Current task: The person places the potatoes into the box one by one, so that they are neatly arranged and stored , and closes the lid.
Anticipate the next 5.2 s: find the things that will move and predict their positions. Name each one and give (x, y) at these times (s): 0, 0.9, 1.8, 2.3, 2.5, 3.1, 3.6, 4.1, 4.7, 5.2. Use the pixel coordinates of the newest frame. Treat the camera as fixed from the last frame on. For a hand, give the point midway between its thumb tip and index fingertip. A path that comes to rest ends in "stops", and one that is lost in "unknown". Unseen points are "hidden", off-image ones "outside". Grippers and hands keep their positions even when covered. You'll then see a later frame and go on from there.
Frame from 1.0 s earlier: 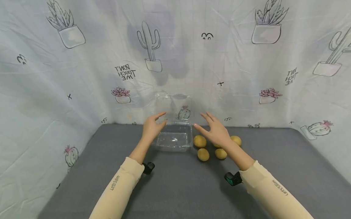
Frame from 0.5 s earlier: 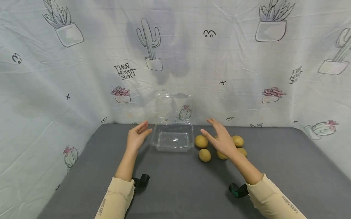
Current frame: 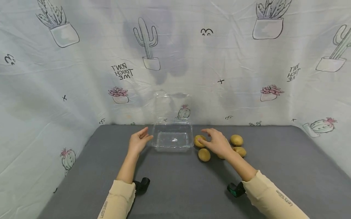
yellow potato: (200, 141) (199, 140) (197, 124) (176, 126) (169, 129) (164, 131) stops
right hand: (198, 136) (194, 141) (193, 124) (171, 127) (164, 131) (159, 133) (158, 134) (157, 134) (172, 125) (210, 133)

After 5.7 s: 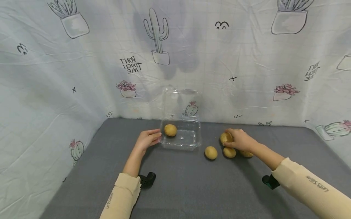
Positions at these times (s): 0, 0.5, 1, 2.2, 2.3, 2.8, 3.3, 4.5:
yellow potato: (226, 139) (225, 139) (225, 135) (196, 125) (193, 125) (184, 131) stops
right hand: (224, 138) (222, 138) (222, 135) (192, 126) (188, 126) (179, 133) stops

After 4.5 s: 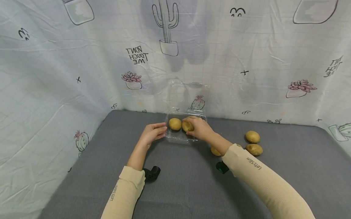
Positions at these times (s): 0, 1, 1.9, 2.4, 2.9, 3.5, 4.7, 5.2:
yellow potato: (252, 137) (252, 137) (252, 137) (252, 137) (252, 137) (253, 136) (250, 130) (242, 129)
right hand: (183, 127) (189, 124) (222, 158) (240, 159) (256, 151) (253, 133) (246, 133) (237, 131)

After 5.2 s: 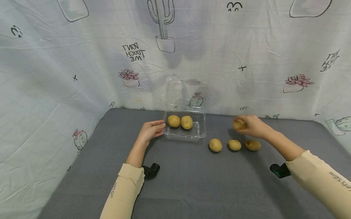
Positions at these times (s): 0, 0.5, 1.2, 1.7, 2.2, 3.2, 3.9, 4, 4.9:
yellow potato: (240, 125) (215, 121) (197, 121) (196, 122) stops
right hand: (235, 127) (212, 124) (194, 124) (193, 124) (193, 125) (193, 125) (194, 124) (194, 123) (191, 122)

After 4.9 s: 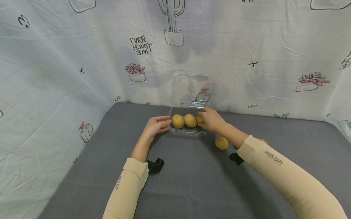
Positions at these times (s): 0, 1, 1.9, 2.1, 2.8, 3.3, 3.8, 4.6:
yellow potato: (222, 143) (222, 143) (220, 143) (221, 143) (206, 128) (193, 121) (180, 121) (178, 123)
right hand: (197, 119) (225, 142) (220, 142) (217, 143) (201, 131) (188, 122) (175, 121) (173, 123)

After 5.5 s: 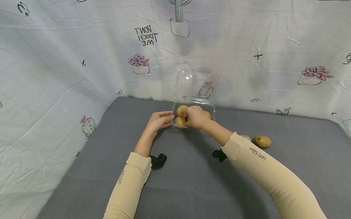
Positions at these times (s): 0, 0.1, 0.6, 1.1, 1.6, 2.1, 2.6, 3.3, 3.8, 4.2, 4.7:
small yellow potato: (246, 138) (246, 138) (246, 138) (246, 138) (245, 137) (238, 127) (224, 119) (199, 115) (196, 121) (194, 121) (192, 122)
right hand: (180, 121) (181, 121) (210, 118) (246, 131) (243, 139) (233, 130) (220, 121) (195, 117) (193, 121) (190, 121) (188, 121)

